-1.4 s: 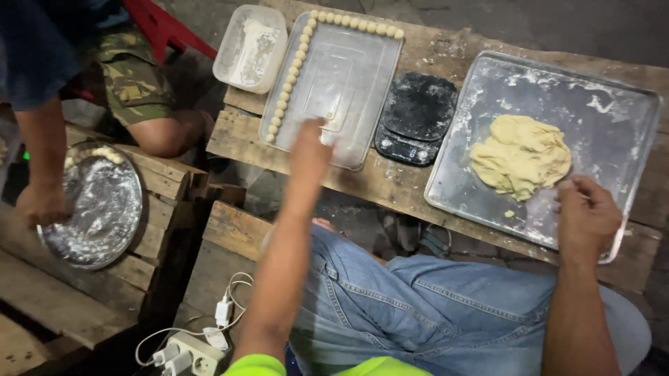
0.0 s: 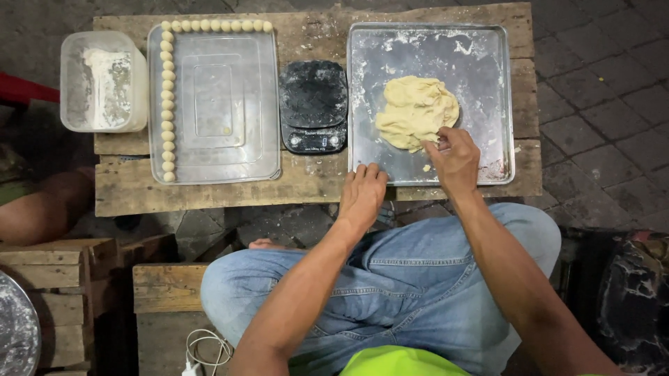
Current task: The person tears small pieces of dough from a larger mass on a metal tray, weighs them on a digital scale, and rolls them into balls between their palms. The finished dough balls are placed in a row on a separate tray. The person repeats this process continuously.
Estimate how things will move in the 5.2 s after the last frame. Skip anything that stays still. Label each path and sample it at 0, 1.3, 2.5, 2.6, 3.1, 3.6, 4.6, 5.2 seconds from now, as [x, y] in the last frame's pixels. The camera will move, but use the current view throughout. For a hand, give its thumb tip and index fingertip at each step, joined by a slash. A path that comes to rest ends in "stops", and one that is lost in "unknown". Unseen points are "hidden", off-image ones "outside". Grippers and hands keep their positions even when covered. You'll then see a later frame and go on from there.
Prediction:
right hand: [426, 145]/[439, 134] [381, 133]/[388, 122] [431, 141]/[436, 131] [426, 141]/[431, 132] [431, 137]/[439, 129] [389, 132]/[391, 124] [389, 132]/[392, 125] [399, 119]/[403, 113]

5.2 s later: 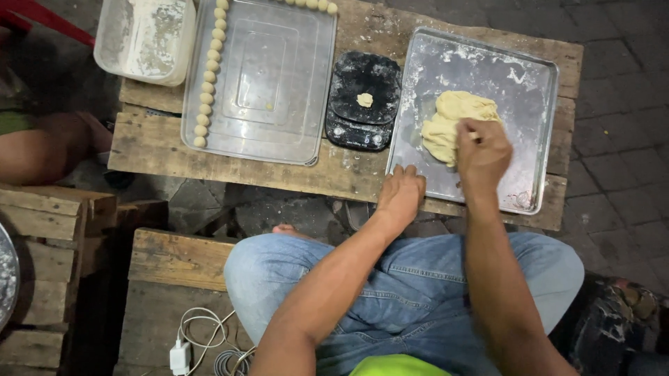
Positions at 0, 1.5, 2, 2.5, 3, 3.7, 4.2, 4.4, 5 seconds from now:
small dough piece: [365, 100] [363, 100] [364, 98] [364, 98] [367, 99] [418, 125] [424, 119] [415, 119] [417, 132]
left hand: [412, 191]/[414, 190] [414, 182]/[413, 183] [411, 186]/[415, 185] [359, 95]/[350, 86] [375, 99]/[369, 94] [422, 125]/[419, 115] [429, 120]/[422, 116] [425, 119]/[413, 117] [429, 109]/[425, 126]
right hand: [456, 131]/[461, 127] [366, 102]/[367, 97] [440, 119]/[441, 111] [464, 110]/[464, 103] [429, 116]/[428, 107] [436, 121]/[434, 111] [442, 115]/[443, 104] [431, 125]/[437, 105] [428, 131]/[432, 114]

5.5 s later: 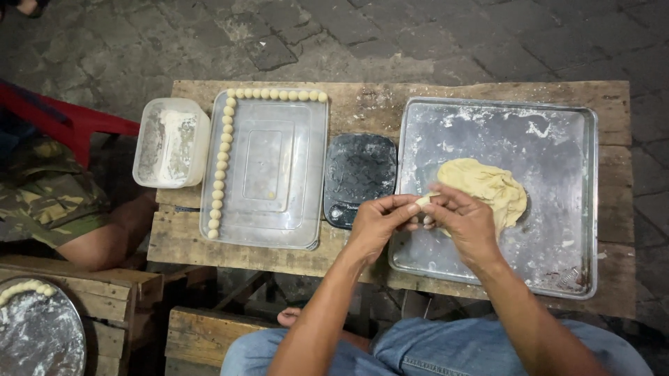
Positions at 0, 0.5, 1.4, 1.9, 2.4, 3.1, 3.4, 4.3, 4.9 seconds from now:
small dough piece: [423, 202] [408, 200] [402, 202] hidden hidden hidden hidden [268, 324] [207, 248]
left hand: [418, 206]/[417, 199] [406, 201]/[403, 194] [396, 201]/[402, 196] [415, 203]/[425, 196] [417, 250]/[443, 223] [435, 262]/[470, 234] [447, 323]/[497, 282] [276, 341]/[275, 324] [212, 255]/[202, 248]
right hand: [425, 208]/[432, 191] [411, 216]/[415, 200] [416, 208]/[414, 196] [412, 223]/[412, 213] [449, 242]/[459, 207] [434, 347]/[445, 274] outside [551, 335]/[555, 308] [523, 309]/[522, 293]

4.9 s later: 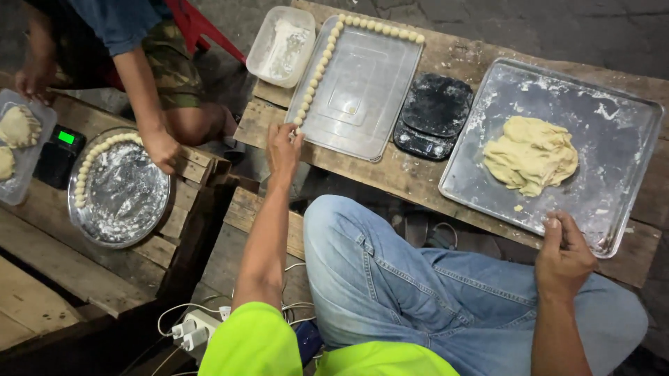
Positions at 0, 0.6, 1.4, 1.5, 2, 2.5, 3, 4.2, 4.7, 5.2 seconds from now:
small dough piece: hidden hidden hidden hidden hidden [535, 200] [546, 206] [506, 198] [521, 197] [510, 183]
left hand: [301, 136]/[296, 127] [301, 137]/[298, 126] [467, 205]/[473, 189] [471, 211]/[477, 196] [467, 209]/[470, 204] [466, 203]/[471, 204] [464, 198]/[470, 201] [501, 198]/[502, 193] [526, 162]/[526, 152] [514, 180]/[510, 176]
right hand: [556, 221]/[559, 211] [551, 219]/[557, 211] [545, 201]/[567, 192] [538, 202]/[565, 193] [529, 190]/[548, 183] [535, 203]/[548, 187] [545, 209]/[562, 205] [506, 197]/[517, 191] [528, 196]/[542, 192] [523, 190]/[528, 184]

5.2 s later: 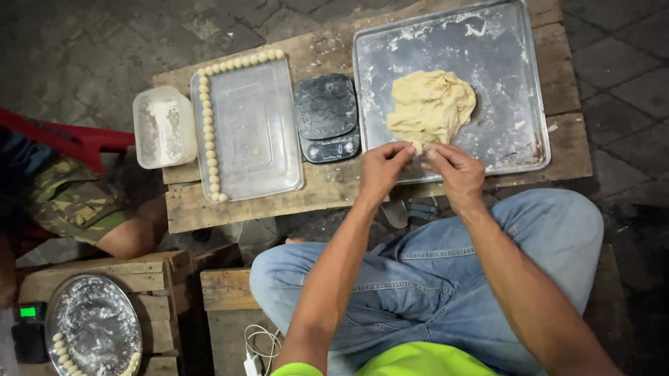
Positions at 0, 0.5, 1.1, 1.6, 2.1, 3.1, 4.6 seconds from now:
small dough piece: [418, 149] [330, 112] stops
left hand: [416, 148]/[412, 145] [327, 115]/[324, 104] [395, 225]/[385, 218] [397, 207]/[389, 204] [403, 151]/[402, 149] [369, 112]/[369, 108] [312, 106]/[306, 99]
right hand: [428, 152]/[430, 144] [437, 150]/[436, 146] [430, 152]/[429, 152] [445, 136]/[448, 132] [444, 130]/[444, 119] [406, 116]/[402, 104] [434, 89]/[433, 87]

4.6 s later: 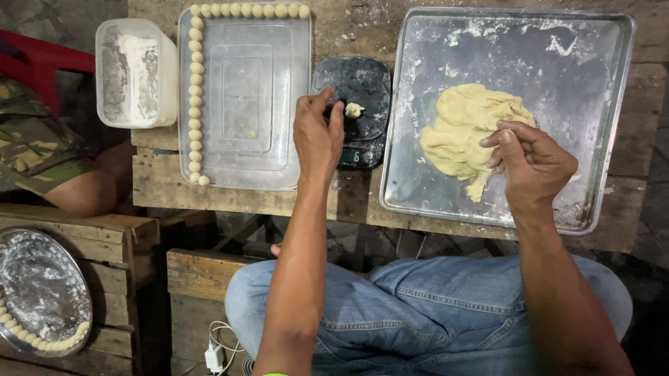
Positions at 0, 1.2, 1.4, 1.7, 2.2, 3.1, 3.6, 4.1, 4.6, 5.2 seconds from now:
left hand: [337, 103]/[331, 89] [423, 129]/[421, 112] [462, 158]/[464, 141] [448, 145]/[450, 138] [348, 115]/[350, 104] [334, 101]/[328, 83] [341, 99]/[337, 85] [422, 126]/[422, 110] [449, 147]/[450, 140] [341, 115]/[341, 94]
right hand: [504, 128]/[502, 122] [495, 141]/[495, 140] [476, 150]/[470, 144] [469, 151]/[463, 138] [487, 143]/[482, 135] [507, 133]/[502, 130] [484, 164]/[495, 149] [493, 143]/[491, 141] [474, 149]/[471, 144] [488, 141]/[484, 139]

